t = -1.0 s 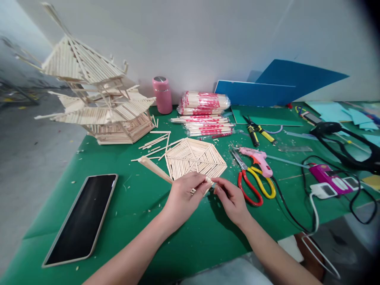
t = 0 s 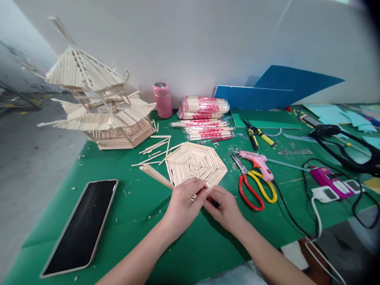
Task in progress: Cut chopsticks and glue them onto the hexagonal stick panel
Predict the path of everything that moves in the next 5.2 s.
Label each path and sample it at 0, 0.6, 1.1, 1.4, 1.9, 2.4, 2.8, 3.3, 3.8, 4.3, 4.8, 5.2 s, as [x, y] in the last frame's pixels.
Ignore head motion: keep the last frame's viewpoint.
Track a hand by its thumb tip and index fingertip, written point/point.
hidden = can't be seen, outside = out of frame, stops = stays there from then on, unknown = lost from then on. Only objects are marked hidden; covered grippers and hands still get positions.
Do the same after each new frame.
left hand: [208, 190]/[211, 195] [208, 191]/[211, 196] [208, 190]/[211, 197] [208, 190]/[210, 196] [208, 190]/[210, 196] [209, 189]/[210, 195] [208, 190]/[209, 196] [209, 189]/[209, 195] [208, 189]/[210, 196] [204, 200]/[206, 189] [205, 201]/[208, 192] [208, 196]/[211, 203]

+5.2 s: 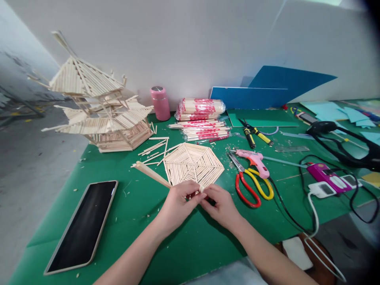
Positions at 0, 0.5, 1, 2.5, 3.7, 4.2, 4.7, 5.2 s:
hexagonal stick panel: [194, 165] [194, 165] [194, 165] [190, 172] [190, 181] [192, 178] stops
chopstick bundle post: [200, 190] [200, 186] [200, 185] hidden [187, 224] stops
left hand: [203, 194]/[206, 200] [203, 192]/[202, 201] [203, 191]/[203, 201] [165, 212]/[178, 193] [156, 177]/[159, 174] [160, 166]/[161, 169] [164, 164]/[167, 162] [163, 174]/[165, 170]
right hand: [201, 199]/[199, 200] [200, 198]/[200, 202] [201, 198]/[201, 202] [219, 189]/[217, 173] [223, 181]/[221, 169] [222, 184]/[221, 171] stops

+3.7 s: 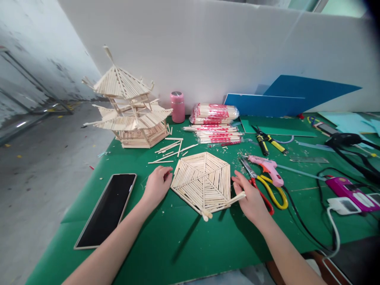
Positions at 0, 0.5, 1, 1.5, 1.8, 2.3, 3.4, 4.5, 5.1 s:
red and yellow scissors: [261, 185] [261, 185] [261, 185] [261, 185] [261, 185] [261, 185] [259, 185] [295, 200] [303, 231]
chopstick bundle post: [205, 215] [205, 215] [205, 215] [205, 215] [205, 215] [205, 215] [205, 215] [217, 204] [220, 199]
left hand: [172, 174]/[174, 171] [175, 164]/[176, 166] [179, 163]/[181, 161] [178, 171]/[179, 168] [175, 174]/[178, 170] [182, 194]/[182, 180] [199, 203]/[198, 188] [215, 209]/[221, 201] [220, 203]/[222, 200]
right hand: [235, 184]/[234, 172] [235, 187]/[234, 173] [234, 188]/[234, 174] [236, 187]/[234, 173] [243, 188]/[242, 175] [281, 191]/[283, 187] [270, 191]/[269, 187] [298, 205]/[276, 195] [286, 239]/[283, 214]

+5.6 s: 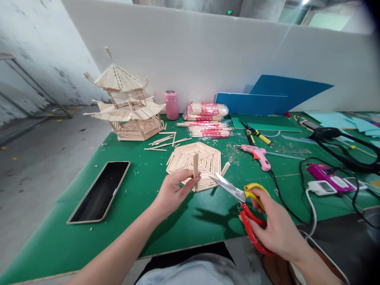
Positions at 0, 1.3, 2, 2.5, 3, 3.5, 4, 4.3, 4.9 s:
red and yellow scissors: [246, 204] [257, 192] [257, 199] [244, 194] [234, 191] [235, 200] [233, 205] [234, 204] [232, 191]
left hand: [197, 179]/[202, 177] [203, 198]/[229, 164] [198, 192]/[216, 161] [194, 171]/[205, 171] [200, 169]/[196, 177] [195, 169]/[195, 178] [194, 177]/[198, 178] [196, 184]/[200, 186] [195, 180]/[201, 183]
right hand: [247, 214]/[248, 194] [256, 200]/[255, 187] [254, 210]/[254, 192] [245, 207]/[241, 186] [239, 203]/[235, 182] [248, 214]/[242, 190] [246, 219]/[241, 197] [245, 219]/[241, 197] [243, 204]/[238, 183]

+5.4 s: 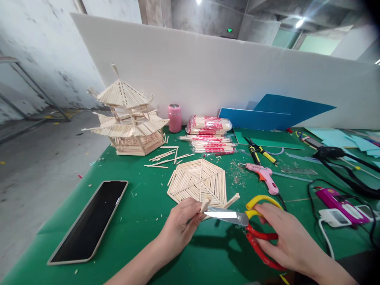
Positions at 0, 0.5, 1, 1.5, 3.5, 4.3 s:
red and yellow scissors: [250, 222] [249, 215] [251, 236] [249, 245] [240, 252] [246, 225]
chopstick bundle post: [204, 207] [202, 205] [199, 205] [199, 202] [202, 196] [204, 198]
left hand: [203, 213]/[210, 217] [202, 212]/[208, 217] [201, 211]/[208, 214] [203, 210]/[208, 212] [203, 206]/[208, 209] [202, 208]/[207, 214]
right hand: [261, 233]/[252, 210] [261, 225]/[251, 204] [264, 251]/[254, 230] [260, 259]/[245, 238] [248, 274]/[237, 249] [253, 238]/[244, 209]

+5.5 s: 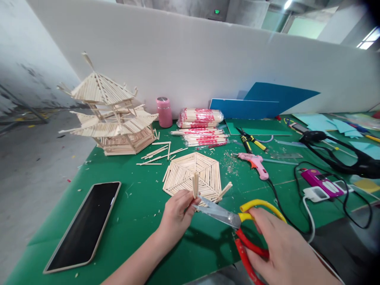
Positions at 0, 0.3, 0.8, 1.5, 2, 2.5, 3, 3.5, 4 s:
red and yellow scissors: [242, 225] [241, 226] [242, 224] [241, 219] [238, 216] [242, 221] [243, 214] [241, 216] [241, 217]
chopstick bundle post: [195, 187] [196, 185] [199, 181] [202, 173] [201, 170] stops
right hand: [251, 241]/[245, 214] [250, 246]/[242, 222] [249, 242]/[246, 217] [244, 238]/[242, 215] [241, 234]/[250, 229] [239, 241]/[247, 229] [243, 230]/[251, 214] [240, 234]/[257, 229] [239, 244]/[260, 229]

